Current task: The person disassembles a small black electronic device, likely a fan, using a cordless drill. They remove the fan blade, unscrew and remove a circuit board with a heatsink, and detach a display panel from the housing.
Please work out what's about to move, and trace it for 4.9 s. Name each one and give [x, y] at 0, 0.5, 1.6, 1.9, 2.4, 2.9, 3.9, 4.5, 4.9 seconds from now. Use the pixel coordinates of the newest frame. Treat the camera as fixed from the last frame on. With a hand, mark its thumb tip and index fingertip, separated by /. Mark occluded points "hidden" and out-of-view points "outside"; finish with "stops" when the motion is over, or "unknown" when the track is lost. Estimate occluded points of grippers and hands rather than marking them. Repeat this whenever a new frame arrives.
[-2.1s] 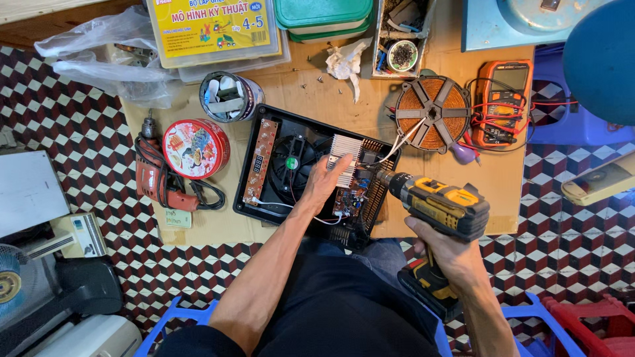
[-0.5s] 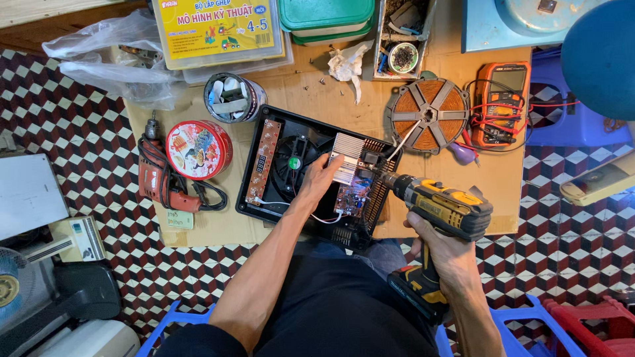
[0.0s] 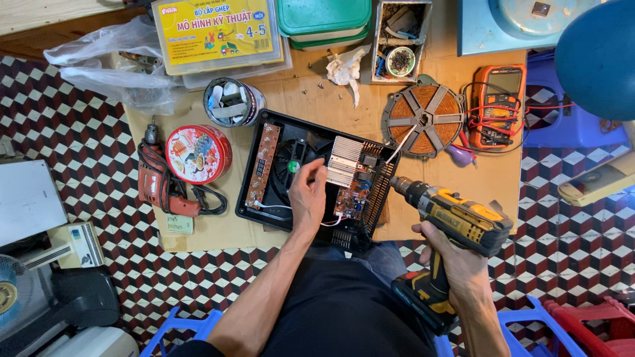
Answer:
yellow and black cordless drill: [456, 221] [459, 229] [435, 216] [434, 216] [428, 213] [442, 177] [441, 189] [460, 208] [497, 234]
left hand: [327, 169]/[324, 161] [355, 148]/[359, 146] [338, 176]/[335, 174] [339, 175]/[337, 175] [340, 175]/[338, 178] [341, 176]/[340, 177] [340, 180]/[334, 166] [371, 173]/[370, 165] [355, 125]/[354, 123]
right hand: [425, 226]/[427, 217] [430, 231]/[428, 222] [409, 223]/[416, 219] [408, 223]/[415, 218] [404, 220]/[409, 218] [421, 190]/[425, 188] [416, 199]/[421, 196] [431, 215]/[431, 209] [478, 235]/[477, 225]

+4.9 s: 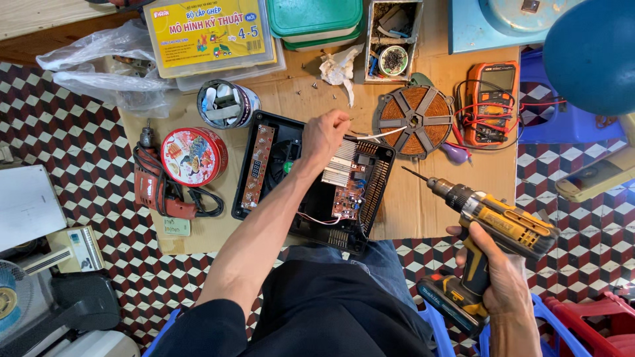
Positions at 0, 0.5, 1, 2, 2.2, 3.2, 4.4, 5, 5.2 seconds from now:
yellow and black cordless drill: [490, 223] [486, 202] [471, 170] [471, 180] stops
black power cord with plug: hidden hidden hidden [393, 220] [391, 209] [364, 187] [420, 245] [462, 253] [482, 263]
left hand: [348, 122]/[346, 120] [335, 154]/[334, 149] [340, 199]/[332, 195] [343, 203]/[344, 201] [340, 194]/[343, 196] [343, 199]/[342, 186] [339, 202]/[342, 192] [327, 200]/[332, 188] [322, 208]/[325, 199]
right hand: [473, 226]/[472, 217] [475, 204]/[467, 199] [464, 186]/[482, 185] [394, 237]/[398, 225] [395, 220]/[395, 207] [362, 189]/[365, 181] [439, 266]/[439, 263] [534, 286]/[535, 278] outside/[612, 306]

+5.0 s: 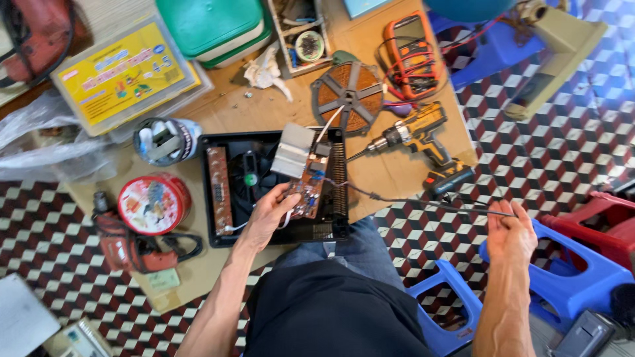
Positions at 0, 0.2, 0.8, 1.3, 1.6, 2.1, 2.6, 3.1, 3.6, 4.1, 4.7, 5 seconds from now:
circuit board with heatsink: [306, 173] [308, 185] [294, 186] [300, 180] [304, 178] [307, 165] stops
black power cord with plug: [442, 205] [462, 207] [494, 238] [419, 185] [380, 191] [378, 183] [373, 169] [420, 161] [418, 155] [415, 148] [417, 153] [418, 157]
left hand: [295, 199]/[298, 188] [295, 209]/[297, 201] [286, 209]/[287, 203] [295, 205]/[282, 193] [306, 198]/[301, 194] [382, 152]/[377, 148] [388, 141]/[386, 134] [397, 95]/[389, 88] [396, 73]/[397, 76] [408, 74]/[407, 75] [426, 80]/[425, 73] [428, 71]/[426, 73]
right hand: [511, 207]/[511, 201] [610, 214]/[581, 197] [573, 193]/[573, 182] [416, 181]/[412, 172] [382, 193]/[376, 189] [389, 179]/[383, 179] [465, 65]/[457, 74] [445, 75]/[453, 60] [407, 79]/[427, 55] [417, 81]/[433, 57] [429, 91]/[435, 72] [440, 86]/[439, 74]

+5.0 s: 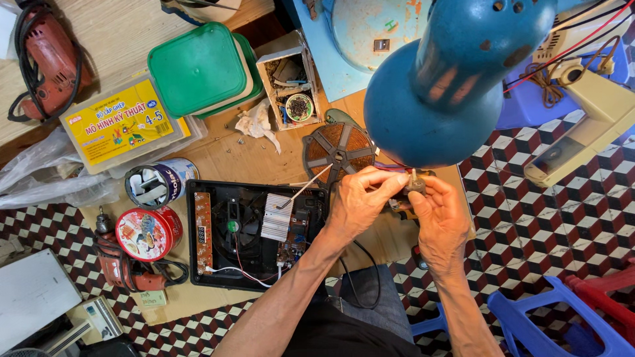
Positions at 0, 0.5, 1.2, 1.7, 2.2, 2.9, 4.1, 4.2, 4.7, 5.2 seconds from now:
black power cord with plug: [375, 268] [374, 270] [375, 270] [377, 268] [375, 274] [342, 302] [314, 331] [312, 335] [311, 325] [302, 328]
crumpled white tissue: [256, 122] [256, 122] [256, 122] [256, 122] [256, 122] [256, 122] [295, 184] [297, 194] [288, 200] [271, 204]
left hand: [401, 181]/[403, 176] [397, 177]/[403, 178] [395, 178]/[399, 177] [396, 179]/[402, 174] [427, 184]/[433, 187] [332, 157]/[335, 148] [279, 193]/[294, 195] [289, 198]/[298, 197] [295, 208]/[303, 192] [278, 222]/[286, 201]
right hand: [414, 194]/[419, 176] [421, 191]/[409, 181] [409, 192]/[408, 178] [404, 202]/[416, 181] [430, 210]/[454, 186] [387, 209]/[408, 182] [312, 222]/[317, 191] [309, 226]/[312, 197] [302, 229]/[304, 202] [302, 216]/[303, 203]

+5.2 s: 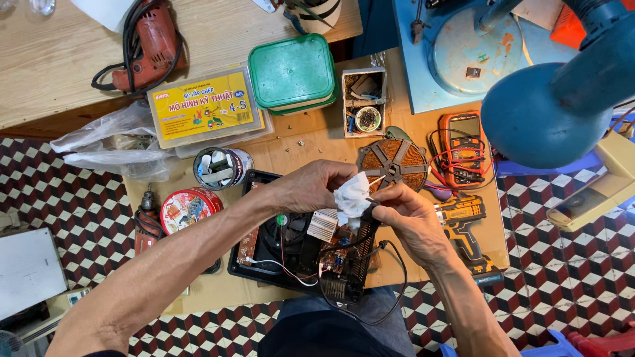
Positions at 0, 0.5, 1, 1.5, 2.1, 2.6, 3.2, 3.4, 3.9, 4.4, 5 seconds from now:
black power cord with plug: [367, 322] [365, 316] [359, 316] [361, 288] [365, 312] [374, 321] [415, 298] [397, 299] [416, 261] [399, 269] [428, 272]
crumpled white tissue: [352, 196] [350, 198] [330, 177] [364, 193] [371, 190] [353, 172] [310, 130] [308, 135] stops
left hand: [354, 214]/[360, 198] [355, 207]/[358, 191] [331, 179]/[329, 165] [367, 200]/[374, 188] [382, 203]/[371, 188] [356, 177]/[350, 162] [305, 144]/[296, 126] [313, 199]/[313, 190] [351, 252]/[350, 242] [355, 249]/[352, 245] [308, 259]/[312, 255]
right hand: [376, 213]/[374, 201] [363, 230]/[373, 203] [384, 222]/[396, 199] [397, 206]/[385, 199] [389, 204]/[387, 193] [416, 208]/[414, 194] [472, 180]/[478, 168] [456, 202]/[466, 186] [359, 253]/[376, 251] [391, 266]/[394, 265] [369, 258]/[371, 250]

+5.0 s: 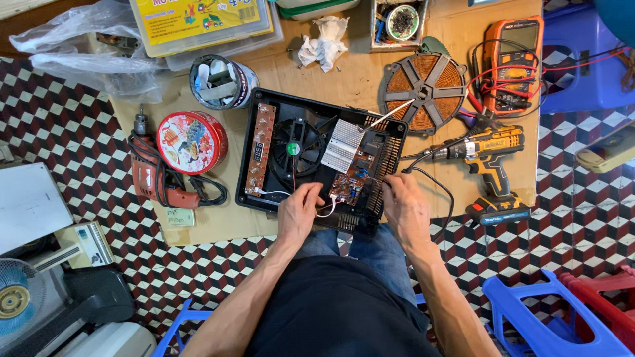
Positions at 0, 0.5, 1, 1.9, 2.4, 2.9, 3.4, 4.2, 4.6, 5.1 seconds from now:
circuit board with heatsink: [351, 164] [351, 164] [351, 164] [353, 159] [351, 160] [353, 160] [354, 159] [353, 154] [354, 153] [354, 148]
black power cord with plug: [450, 203] [441, 198] [440, 200] [435, 200] stops
left hand: [317, 189]/[320, 186] [316, 221]/[321, 230] [321, 196]/[318, 190] [331, 184]/[334, 179] [331, 185]/[336, 181] [342, 206]/[333, 199] [340, 197]/[332, 197] [338, 192]/[331, 196] stops
right hand: [385, 188]/[388, 180] [371, 181]/[373, 179] [369, 178]/[376, 178] [373, 172]/[376, 174] [371, 197]/[366, 200] [362, 199]/[356, 194] [362, 198]/[357, 195] [357, 195]/[355, 191] stops

